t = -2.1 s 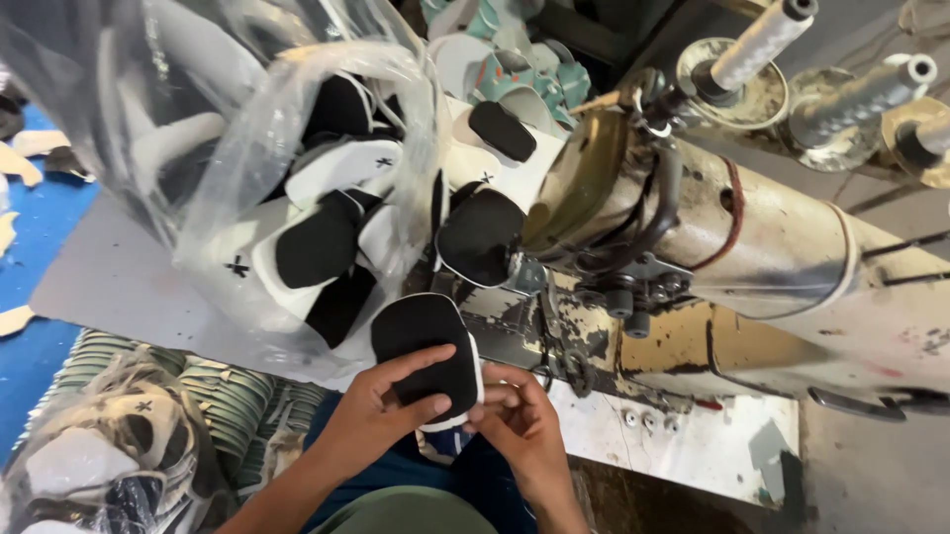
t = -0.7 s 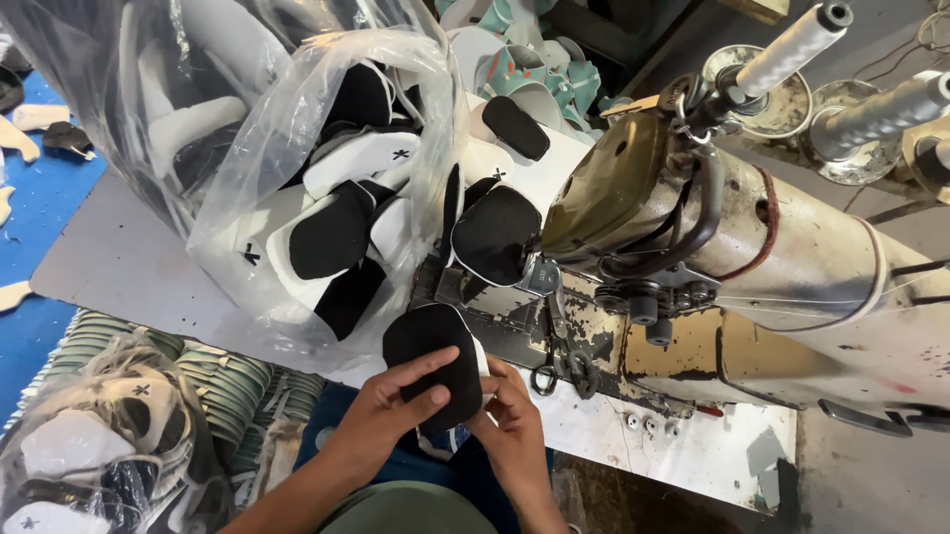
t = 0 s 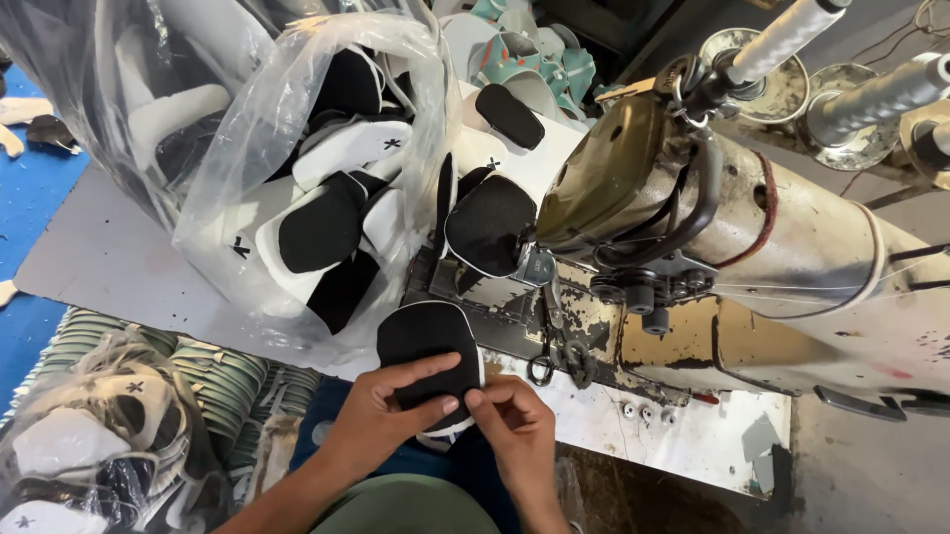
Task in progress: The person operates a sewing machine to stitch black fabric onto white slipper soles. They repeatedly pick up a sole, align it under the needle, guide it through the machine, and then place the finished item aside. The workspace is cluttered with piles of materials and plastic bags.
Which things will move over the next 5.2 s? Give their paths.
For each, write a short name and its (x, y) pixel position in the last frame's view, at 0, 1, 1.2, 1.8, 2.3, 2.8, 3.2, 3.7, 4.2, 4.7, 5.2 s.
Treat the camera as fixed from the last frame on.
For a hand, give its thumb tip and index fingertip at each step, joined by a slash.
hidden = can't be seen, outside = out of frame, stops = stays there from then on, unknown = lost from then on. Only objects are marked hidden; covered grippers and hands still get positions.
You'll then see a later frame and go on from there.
black and white slipper piece: (429, 363) (479, 296) (480, 291) (486, 263) (466, 262) (465, 286) (475, 278) (486, 243) stops
black and white slipper piece: (318, 227) (318, 227) (318, 227) (318, 227) (318, 227) (318, 227) (318, 227) (318, 227) (322, 257) (431, 383) (427, 389)
left hand: (449, 409)/(455, 363) (513, 327)/(506, 280) (502, 323)/(508, 276) (498, 290)/(515, 249) (499, 289)/(495, 250) (470, 317)/(465, 292) (492, 319)/(492, 290) (506, 276)/(504, 244) (351, 287)/(316, 246) (407, 395)/(383, 329) (403, 384)/(427, 351)
right hand: (474, 403)/(474, 397) (526, 300)/(544, 317) (520, 313)/(543, 314) (519, 308)/(539, 318) (527, 298)/(550, 314) (528, 295)/(547, 315) (520, 303)/(540, 316) (782, 382)/(811, 401) (724, 399)/(743, 400) (455, 380)/(448, 357) (461, 394)/(447, 375)

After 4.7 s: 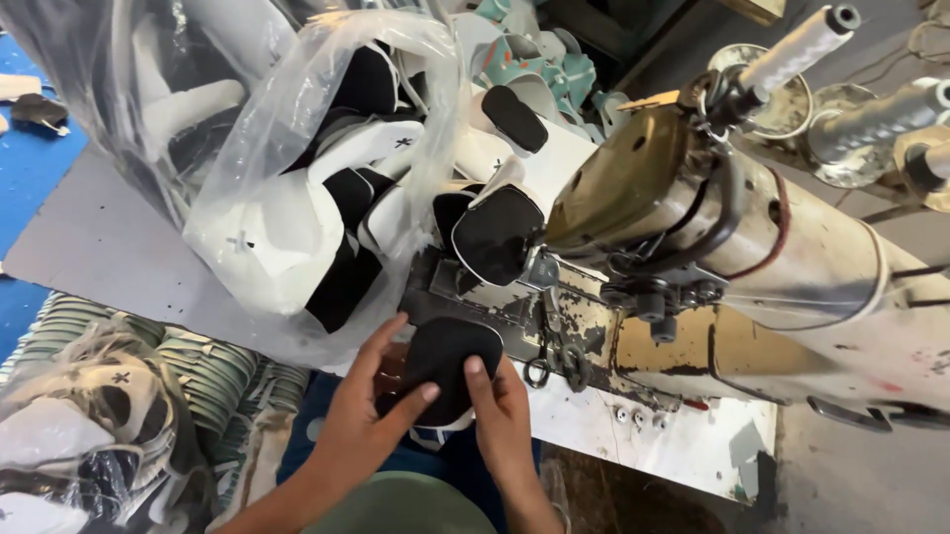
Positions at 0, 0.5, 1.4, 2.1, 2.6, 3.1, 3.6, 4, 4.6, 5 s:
black and white slipper piece: (448, 371) (447, 377) (426, 353) (440, 368) (456, 383) (494, 374) (510, 285) (509, 268) (515, 236) (506, 228)
left hand: (422, 383)/(398, 319) (418, 373)/(442, 341) (416, 362)/(428, 327) (443, 397)/(448, 360) (452, 412)/(462, 382) (489, 424)/(503, 366) (516, 336)/(506, 276) (503, 321)/(517, 266) (505, 283)/(521, 233) (508, 278)/(514, 223)
right hand: (467, 370)/(459, 349) (473, 384)/(457, 366) (469, 398)/(474, 369) (475, 405)/(491, 389) (485, 399)/(487, 372) (522, 369)/(512, 361) (530, 292)/(540, 305) (513, 325)/(533, 325) (522, 303)/(541, 308) (529, 291)/(548, 310)

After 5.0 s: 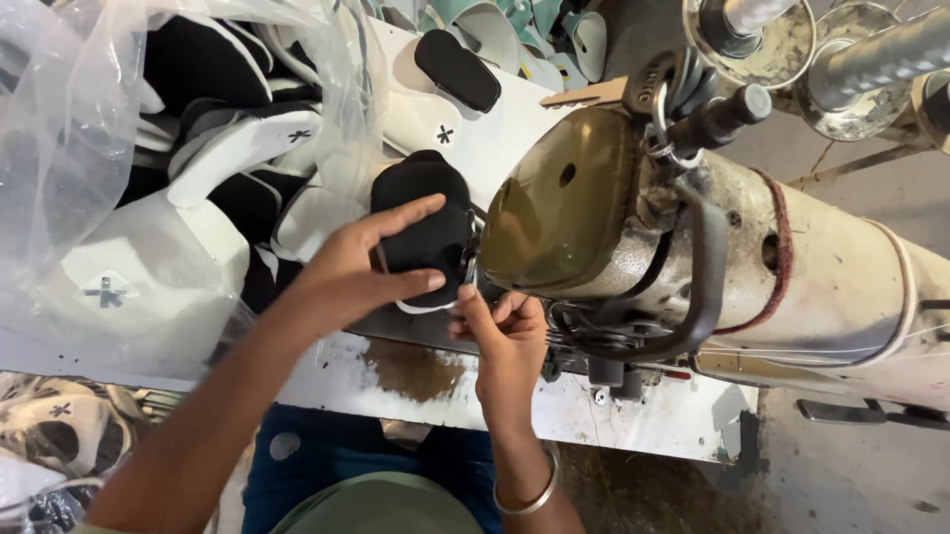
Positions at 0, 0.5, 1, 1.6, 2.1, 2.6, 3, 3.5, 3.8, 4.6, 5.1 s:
black and white slipper piece: (422, 234) (403, 251) (411, 292) (419, 252) (433, 230) (422, 251) stops
black and white slipper piece: hidden hidden hidden hidden hidden (288, 258) (426, 418) (381, 446) (370, 449) (395, 412) (358, 414)
left hand: (438, 291)/(445, 212) (378, 269)/(367, 236) (424, 351)/(421, 321) (436, 311)/(430, 273) (426, 279)/(424, 239) (292, 279)/(280, 250) (391, 495)/(404, 489) (354, 448)/(365, 415) (352, 453)/(366, 421) (392, 452)/(398, 389) (367, 440)/(366, 388)
right hand: (473, 293)/(499, 313) (473, 295)/(501, 317) (469, 307)/(491, 316) (532, 324)/(552, 325) (749, 397)/(781, 418) (484, 394)/(491, 378) (461, 434)/(443, 416) (447, 517)/(436, 474) (423, 525)/(415, 493) (443, 462)/(445, 441) (409, 466)/(419, 443)

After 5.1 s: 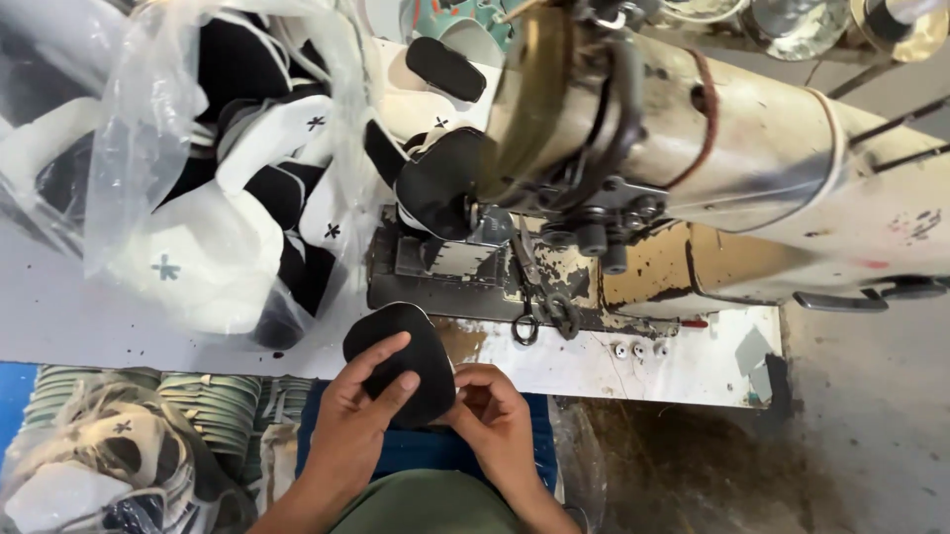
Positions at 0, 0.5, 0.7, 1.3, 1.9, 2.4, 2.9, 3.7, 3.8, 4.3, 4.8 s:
black and white slipper piece: (445, 182) (445, 182) (445, 182) (445, 182) (445, 182) (445, 182) (445, 182) (445, 182) (456, 127) (370, 192) (370, 192)
black and white slipper piece: (399, 363) (398, 367) (412, 380) (434, 317) (424, 256) (430, 234) (417, 236) (427, 229) (428, 224) (415, 250) (427, 259)
left hand: (409, 384)/(403, 344) (419, 400)/(410, 358) (431, 420)/(436, 379) (466, 335)/(449, 281) (455, 277)/(444, 219) (445, 254)/(457, 198) (446, 253)/(427, 198) (403, 219)/(389, 184) (403, 201)/(394, 169) (404, 263)/(401, 240) (439, 286)/(433, 257)
right hand: (449, 407)/(455, 384) (452, 394)/(449, 382) (452, 398)/(460, 357) (469, 286)/(473, 280) (469, 277)/(493, 275) (466, 269)/(488, 274) (474, 260)/(497, 275) (517, 247)/(523, 228) (518, 224)/(525, 205) (504, 252)/(509, 264) (473, 267)/(498, 275)

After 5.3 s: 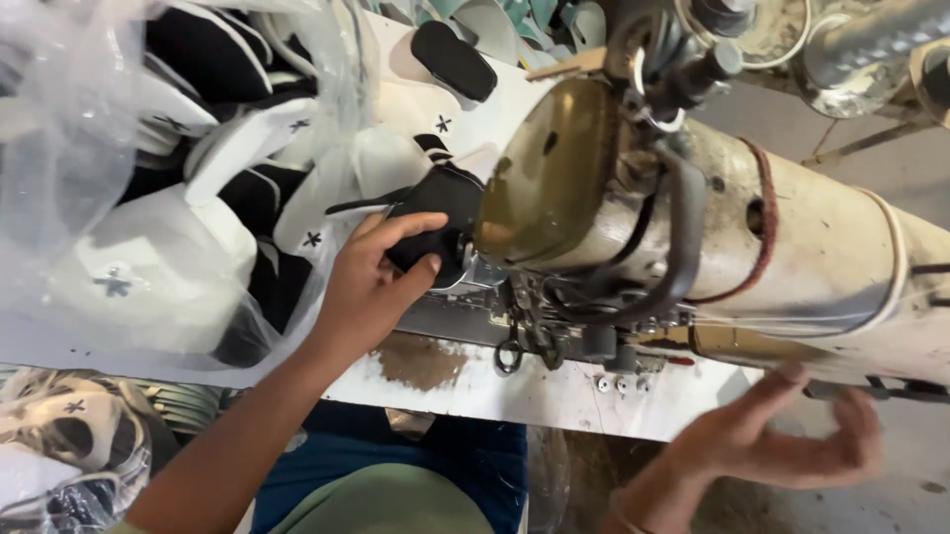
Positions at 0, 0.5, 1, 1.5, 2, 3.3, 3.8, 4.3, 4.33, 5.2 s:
black and white slipper piece: (439, 225) (365, 217) stops
black and white slipper piece: hidden hidden (399, 354) (403, 351) (402, 368) (426, 287) (420, 271) (433, 231) (435, 232) (406, 281)
left hand: (435, 262)/(440, 218) (239, 182)/(185, 134) (390, 450)/(379, 421) (361, 372)/(382, 338) (397, 392)/(394, 354) (462, 330)/(454, 263) (446, 319)/(449, 253) (444, 275)/(459, 212) (446, 273)/(458, 210) (412, 333)/(404, 310)
right hand: (781, 364)/(823, 398) (717, 388)/(737, 393) (427, 360)/(413, 341) (440, 390)/(445, 382) (444, 409)/(473, 408) (476, 302)/(505, 298) (468, 320)/(496, 317) (475, 287)/(505, 304) (478, 285)/(507, 304) (472, 294)/(498, 309)

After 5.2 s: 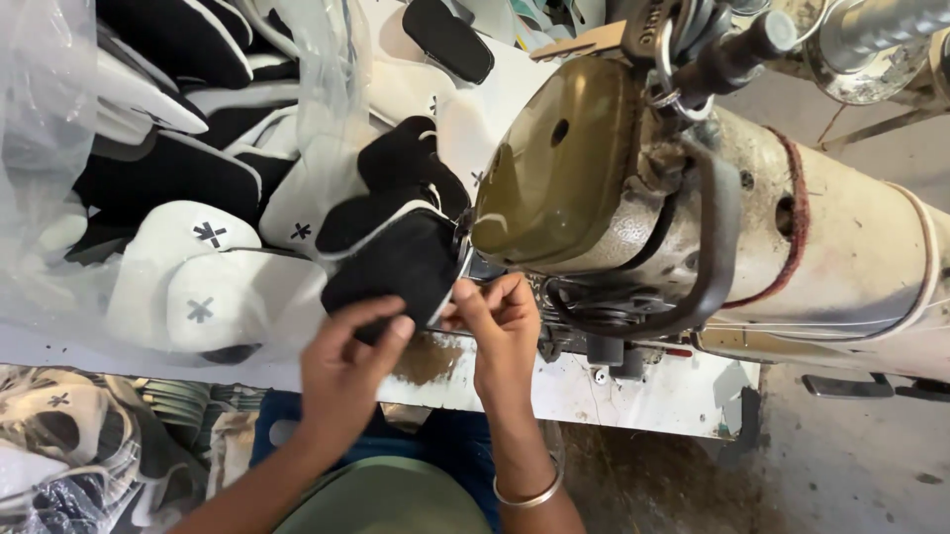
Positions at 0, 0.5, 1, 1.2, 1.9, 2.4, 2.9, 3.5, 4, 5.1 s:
black and white slipper piece: (395, 271) (412, 247) (442, 200) (430, 191) stops
black and white slipper piece: (245, 304) (245, 304) (245, 304) (245, 304) (342, 403) (368, 391) (407, 375) (425, 297) (411, 267) (393, 238)
left hand: (401, 327)/(392, 303) (438, 311)/(434, 279) (447, 266)/(448, 231) (326, 251)/(315, 221) (295, 431)/(317, 432) (370, 417)/(375, 373) (430, 435)/(436, 369) (468, 356)/(445, 274) (434, 336)/(435, 251) (394, 267)/(380, 227)
right hand: (464, 287)/(491, 303) (466, 300)/(493, 307) (734, 358)/(783, 390) (770, 397)/(837, 423) (415, 389)/(405, 360) (422, 426)/(429, 390) (458, 383)/(460, 352) (479, 293)/(497, 296) (458, 317)/(477, 314) (464, 285)/(498, 303)

